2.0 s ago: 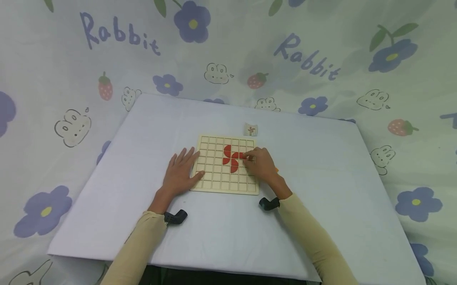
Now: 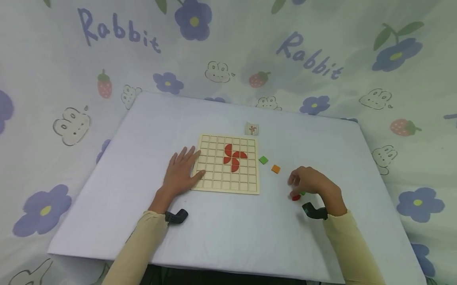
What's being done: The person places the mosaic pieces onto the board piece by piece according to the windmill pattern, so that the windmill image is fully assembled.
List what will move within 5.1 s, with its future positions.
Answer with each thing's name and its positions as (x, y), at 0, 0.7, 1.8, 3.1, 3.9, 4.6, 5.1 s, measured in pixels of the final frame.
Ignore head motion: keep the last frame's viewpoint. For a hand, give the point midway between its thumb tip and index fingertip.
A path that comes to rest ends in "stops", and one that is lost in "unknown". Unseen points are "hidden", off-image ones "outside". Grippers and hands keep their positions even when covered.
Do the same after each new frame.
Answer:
red quarter-circle mosaic piece: (296, 197) (274, 181) (217, 158) stops
green square mosaic piece: (264, 160) (264, 160) (264, 160) hidden (263, 160) (238, 167) (224, 169)
right hand: (287, 192) (273, 185) (213, 159) (237, 159) (259, 162) (235, 170) (220, 172)

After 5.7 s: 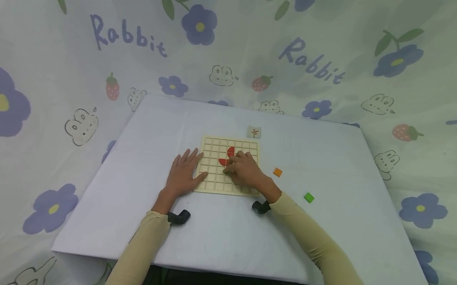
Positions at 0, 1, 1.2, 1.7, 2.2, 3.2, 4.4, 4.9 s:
orange square mosaic piece: (278, 172) (278, 172) (278, 172) (276, 172) (247, 173) (228, 179) stops
right hand: (221, 175) (261, 167) (270, 171) (273, 175) (243, 178) (225, 183) (297, 191) (304, 199)

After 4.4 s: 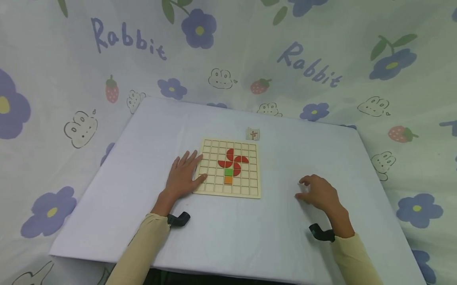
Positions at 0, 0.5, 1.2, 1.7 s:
green square mosaic piece: hidden (307, 196) (258, 188) (228, 187)
right hand: (296, 192) (303, 200) (255, 190) (224, 189)

